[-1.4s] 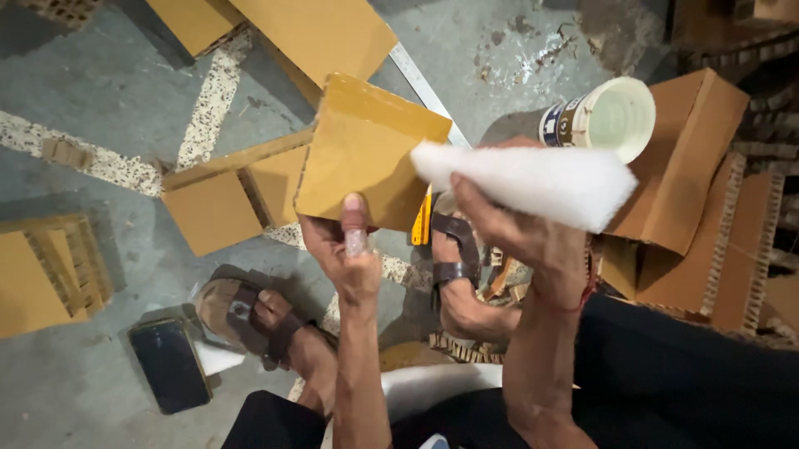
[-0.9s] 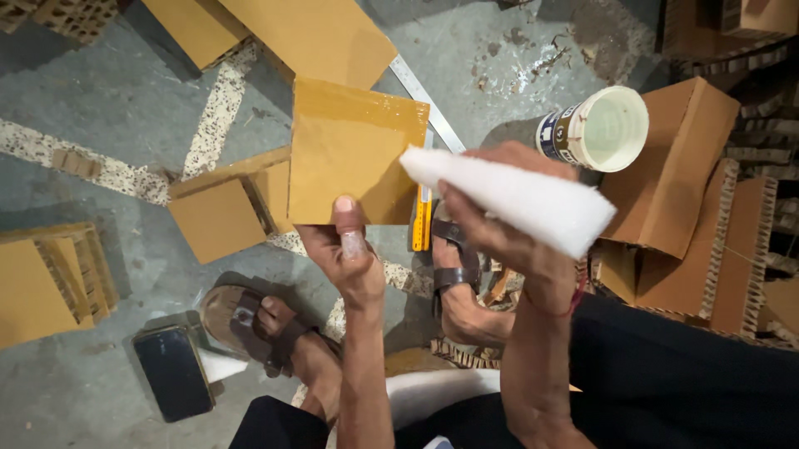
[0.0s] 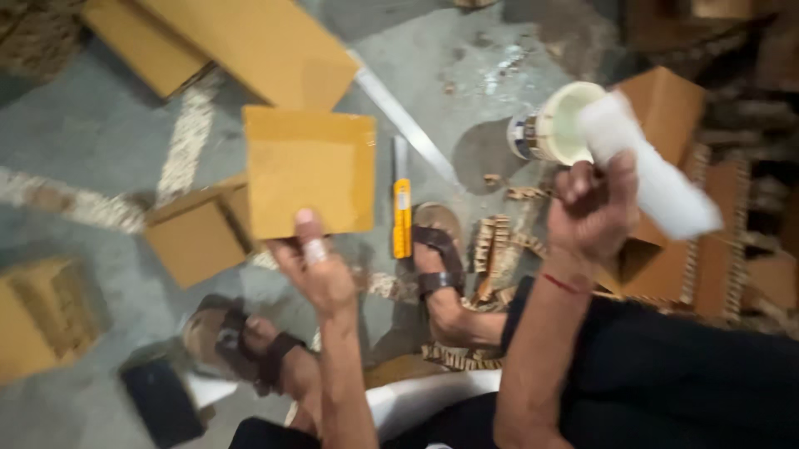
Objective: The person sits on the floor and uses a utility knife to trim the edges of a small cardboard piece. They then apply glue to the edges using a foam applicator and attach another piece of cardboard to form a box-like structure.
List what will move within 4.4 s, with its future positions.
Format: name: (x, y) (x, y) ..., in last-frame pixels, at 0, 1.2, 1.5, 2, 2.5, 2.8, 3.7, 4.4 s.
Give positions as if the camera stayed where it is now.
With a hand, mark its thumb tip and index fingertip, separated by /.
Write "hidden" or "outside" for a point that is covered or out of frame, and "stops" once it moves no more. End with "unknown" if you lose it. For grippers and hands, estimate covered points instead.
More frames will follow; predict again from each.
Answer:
white foam applicator strip: (649, 168) (567, 177) (555, 186) (543, 192) stops
small square honeycomb cardboard piece: (310, 172) (305, 174) (323, 173) (329, 211) (355, 165) (345, 166) (272, 165) (452, 103)
foldable two-panel cardboard piece: (212, 229) (212, 229) (212, 229) (212, 229) (212, 229) (212, 229) (212, 229) (247, 214)
left hand: (302, 214)/(288, 203) (307, 213)/(296, 200) (303, 210)/(292, 194) (298, 229)/(293, 205) (220, 233)/(147, 204) (229, 248)/(132, 244) (263, 254)/(174, 281) (323, 230)/(255, 270)
right hand: (621, 163)/(610, 140) (577, 183)/(562, 171) (562, 194)/(527, 191) (336, 221)/(302, 169) (375, 195)/(385, 143) (364, 203)/(365, 155) (312, 166)/(269, 149) (464, 141)/(462, 134)

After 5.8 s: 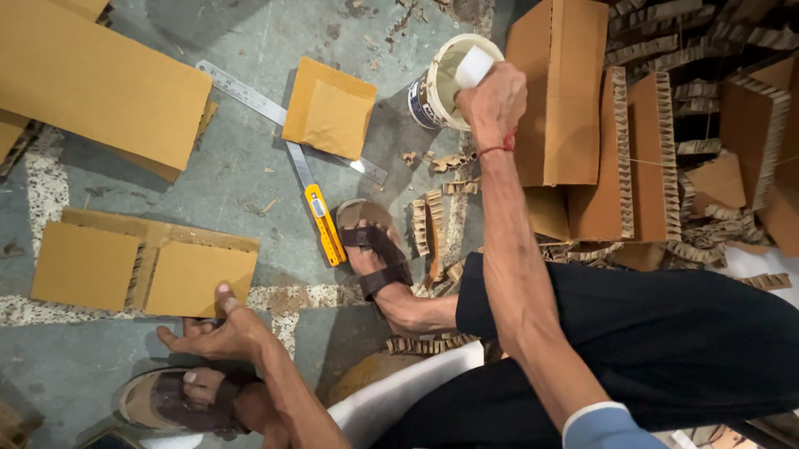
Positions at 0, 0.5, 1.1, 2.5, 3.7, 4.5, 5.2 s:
white foam applicator strip: (474, 69) (488, 67) (516, 95) (172, 323) (185, 306) (189, 293) (177, 294)
foldable two-panel cardboard piece: (145, 266) (151, 266) (137, 268) (122, 320) stops
left hand: (224, 290)/(157, 333) (230, 288)/(163, 330) (206, 298)/(174, 300) (190, 332)/(141, 345) (184, 335)/(143, 351) (189, 335)/(147, 348) (188, 334)/(149, 346)
right hand: (467, 89)/(482, 75) (452, 90)/(475, 72) (524, 89)/(506, 85) (177, 307)/(154, 305) (207, 299)/(187, 287) (208, 283)/(201, 274) (198, 280)/(196, 268)

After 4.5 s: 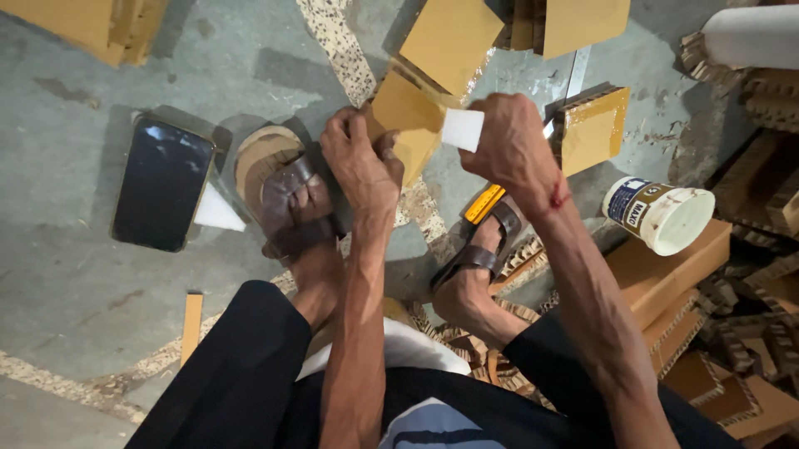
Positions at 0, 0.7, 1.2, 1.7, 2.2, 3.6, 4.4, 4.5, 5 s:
white foam applicator strip: (462, 128) (452, 116) (451, 115) (452, 107) (726, 222) (616, 255) stops
small square honeycomb cardboard piece: (592, 130) (592, 130) (592, 130) (592, 130) (592, 130) (598, 134) (497, 149) (501, 152) (481, 159)
foldable two-panel cardboard piece: (428, 82) (425, 81) (425, 79) (424, 77) (436, 96) (429, 89) (423, 89) (421, 94) (424, 101)
left hand: (389, 139)/(367, 107) (389, 137)/(370, 107) (392, 138)/(367, 110) (394, 136)/(367, 110) (401, 139)/(377, 120) (395, 139)/(376, 113) (399, 146)/(375, 142) stops
right hand: (460, 135)/(466, 124) (462, 124)/(470, 116) (449, 125)/(456, 113) (444, 122)/(441, 96) (708, 238)/(702, 217) (601, 166)/(601, 177) (510, 181)/(546, 147) (511, 185)/(544, 150) (492, 189)/(523, 150)

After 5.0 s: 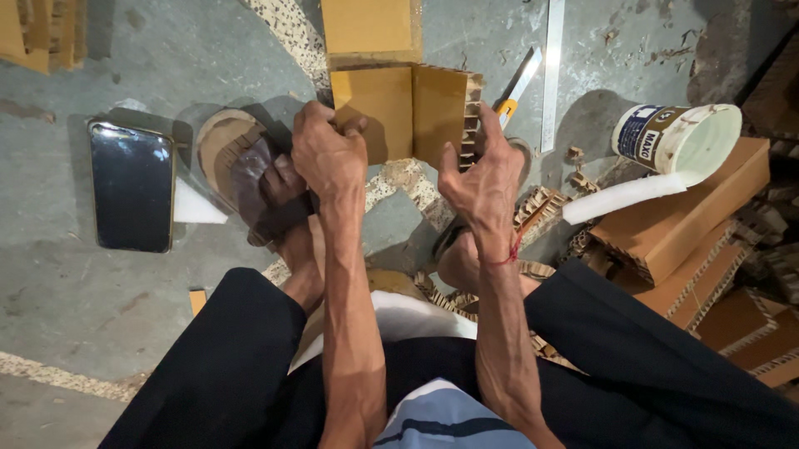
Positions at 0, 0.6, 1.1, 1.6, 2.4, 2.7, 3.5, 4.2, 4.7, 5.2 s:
small square honeycomb cardboard piece: (446, 116) (443, 116) (439, 114) (434, 108) (431, 111) (429, 108) (428, 98) (436, 97) (441, 103) (438, 106)
foldable two-panel cardboard piece: (373, 65) (375, 70) (374, 71) (370, 70) (367, 71) (368, 66) (369, 62) (378, 81) (389, 106) (397, 108)
left hand: (358, 119)/(332, 119) (361, 119)/(335, 120) (357, 119)/(332, 117) (353, 122)/(326, 116) (354, 122)/(326, 121) (352, 120)/(327, 118) (363, 9)/outside (364, 88)/(385, 59) (369, 110)/(408, 84) (405, 105)/(441, 73)
right hand: (453, 145)/(479, 97) (445, 144)/(466, 99) (436, 142)/(453, 124) (424, 127)/(445, 119) (422, 131)/(443, 118) (420, 126)/(442, 113) stops

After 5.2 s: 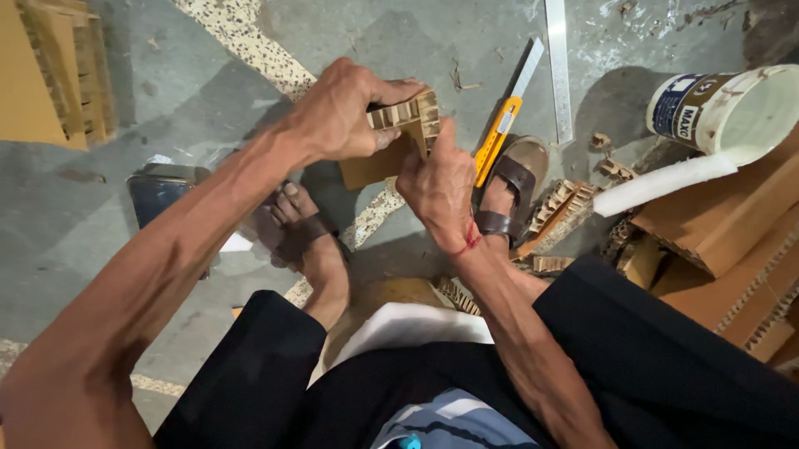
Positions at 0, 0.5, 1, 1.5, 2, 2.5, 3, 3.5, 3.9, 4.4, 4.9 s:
small square honeycomb cardboard piece: (426, 125) (419, 127) (412, 122) (412, 120) (403, 126) (411, 127) (419, 127) (418, 122) stops
foldable two-panel cardboard piece: (385, 135) (384, 136) (384, 131) (392, 123) (358, 118) (379, 111) (405, 106) (414, 105) (430, 106) (382, 100) (367, 107)
left hand: (393, 129)/(424, 93) (396, 141)/(417, 96) (416, 133)/(412, 86) (419, 127)/(419, 75) (414, 144)/(417, 21) (412, 146)/(428, 15) (421, 145)/(435, 11) (427, 142)/(445, 24) (435, 137)/(480, 26) (428, 107)/(408, 27) (443, 42)/(393, 75)
right hand: (415, 145)/(434, 126) (413, 150)/(430, 133) (404, 155)/(426, 128) (396, 157)/(428, 125) (401, 163)/(425, 137) (405, 161)/(423, 141) (401, 158)/(427, 142) stops

